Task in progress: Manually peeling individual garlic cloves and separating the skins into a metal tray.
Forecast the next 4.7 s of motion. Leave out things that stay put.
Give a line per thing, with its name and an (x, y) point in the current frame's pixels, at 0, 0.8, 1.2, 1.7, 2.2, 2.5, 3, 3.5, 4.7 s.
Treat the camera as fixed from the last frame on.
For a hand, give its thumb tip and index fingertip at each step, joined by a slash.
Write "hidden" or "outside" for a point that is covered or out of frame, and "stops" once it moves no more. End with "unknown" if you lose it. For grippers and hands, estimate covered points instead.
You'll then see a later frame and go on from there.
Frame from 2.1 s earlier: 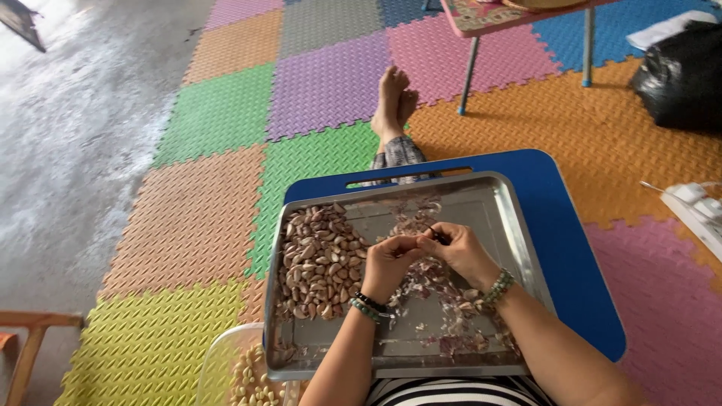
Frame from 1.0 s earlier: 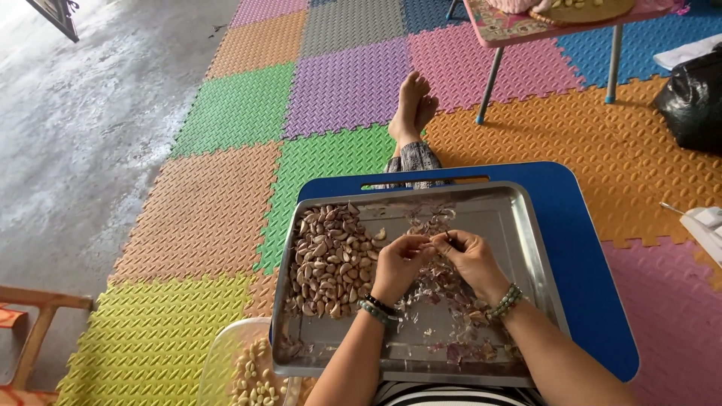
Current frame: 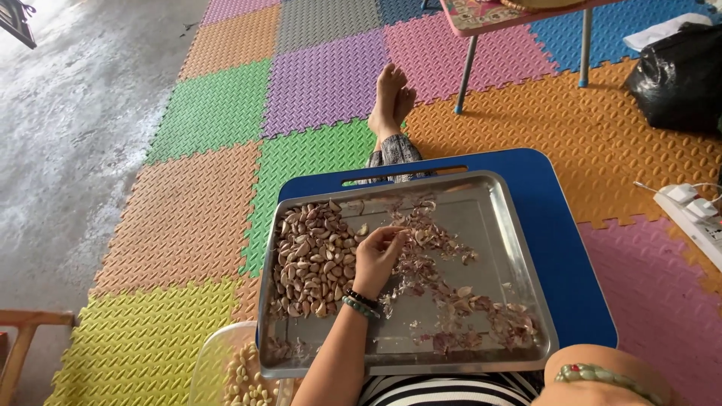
right hand: (606, 405)/outside (412, 228)/(405, 221) (411, 234)/(408, 227) (419, 232)/(413, 224) (415, 232)/(411, 229) (414, 228)/(411, 226) (414, 227)/(414, 222) (410, 231)/(408, 221) (426, 240)/(419, 230)

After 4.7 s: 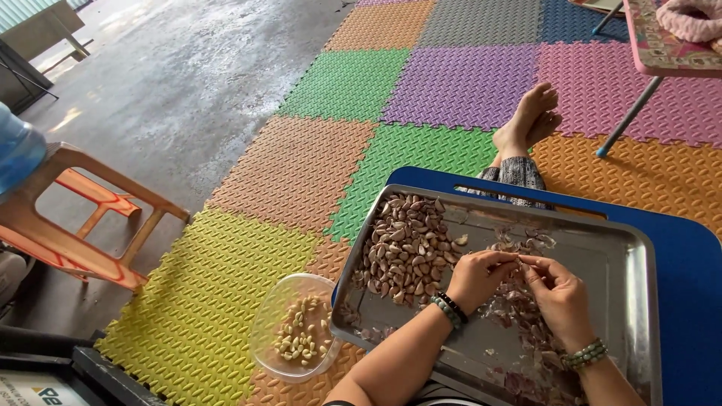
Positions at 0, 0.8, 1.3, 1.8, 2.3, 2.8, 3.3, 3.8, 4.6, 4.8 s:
right hand: (525, 272)/(521, 260) (525, 272)/(520, 260) (524, 268)/(521, 264) (524, 265)/(521, 262) (535, 259)/(531, 256) (522, 263)/(523, 256) stops

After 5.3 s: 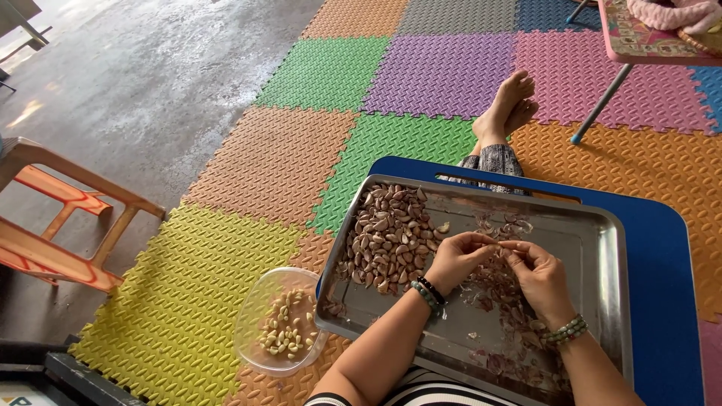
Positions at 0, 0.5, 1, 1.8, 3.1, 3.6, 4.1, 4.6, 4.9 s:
garlic clove: (498, 246) (499, 242) (486, 233) (484, 235) (490, 236) (484, 234) (452, 215) (482, 238) (484, 242)
left hand: (492, 249)/(489, 244) (488, 245)/(486, 240) (481, 237)/(478, 228) (476, 237)/(479, 231) (480, 238)/(480, 227) (476, 237)/(474, 228) (448, 222)/(449, 209) (470, 240)/(475, 234) (471, 245)/(475, 238)
right hand: (506, 251)/(503, 246) (508, 246)/(505, 241) (494, 245)/(494, 235) (495, 244)/(493, 237) (508, 240)/(502, 234) (500, 244)/(496, 238) (509, 242)/(503, 233) (495, 248)/(492, 234) (499, 250)/(494, 242)

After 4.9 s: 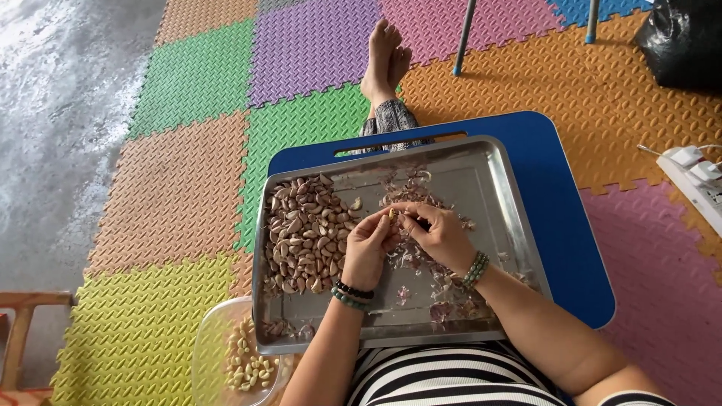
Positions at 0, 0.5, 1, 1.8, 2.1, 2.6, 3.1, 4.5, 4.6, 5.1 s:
garlic clove: (393, 213) (394, 214) (392, 213) (231, 278) hidden hidden hidden hidden hidden hidden
small black-handled knife: (421, 222) (421, 221) (419, 224) (438, 202) (475, 225) (472, 237) (488, 231) stops
pile of purple garlic skins: (412, 242) (412, 242) (412, 242) (412, 242) (389, 211) (396, 213) (399, 215) (408, 225) (407, 226) (398, 217)
left hand: (385, 218)/(389, 210) (387, 221)/(390, 213) (385, 221)/(387, 213) (229, 285)/(226, 273) (205, 313)/(195, 312) (352, 214)/(353, 203) (398, 220)/(393, 198) (406, 227)/(405, 221) (406, 228)/(404, 222) (402, 223)/(402, 205)
right hand: (402, 217)/(396, 211) (403, 214)/(396, 211) (398, 219)/(395, 215) (420, 199)/(424, 184) (407, 227)/(410, 224) (406, 251)/(406, 244) (417, 218)/(416, 199) (417, 224)/(418, 211) (417, 229)/(413, 215) (410, 225)/(414, 195)

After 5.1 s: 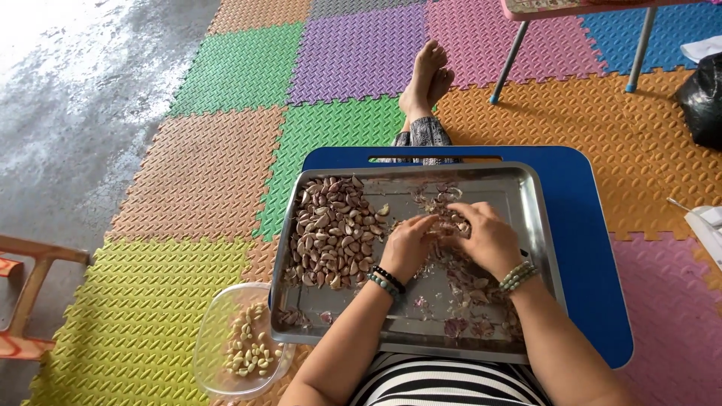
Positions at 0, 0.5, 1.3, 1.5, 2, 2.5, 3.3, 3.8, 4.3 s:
garlic clove: (384, 210) (384, 210) (410, 214) (418, 215) (438, 218) (430, 213) (439, 215) stops
small black-handled knife: (522, 253) (524, 250) (470, 219) (474, 218) hidden hidden hidden hidden hidden
pile of purple garlic skins: (448, 223) (451, 232) (452, 242) stops
left hand: (434, 234)/(437, 216) (359, 195)/(361, 186) (395, 209)/(389, 205) (410, 213)/(404, 205) (441, 228)/(433, 209) (424, 217)/(424, 206) (433, 220)/(427, 213) (437, 222)/(431, 216) (442, 226)/(430, 215)
right hand: (442, 236)/(449, 208) (461, 230)/(461, 223) (447, 218)/(453, 201) (453, 206)/(461, 187) (442, 218)/(436, 209) (443, 222)/(436, 216) (442, 219)/(436, 208) stops

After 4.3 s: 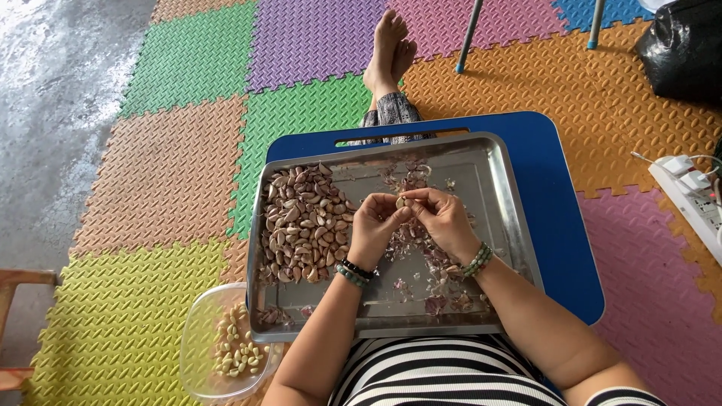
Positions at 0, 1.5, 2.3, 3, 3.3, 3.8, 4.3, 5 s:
left hand: (409, 209)/(398, 199) (396, 207)/(389, 197) (392, 204)/(388, 197) (394, 207)/(392, 195) (394, 207)/(390, 197) (393, 207)/(392, 196) (397, 210)/(397, 201) (386, 203)/(383, 196)

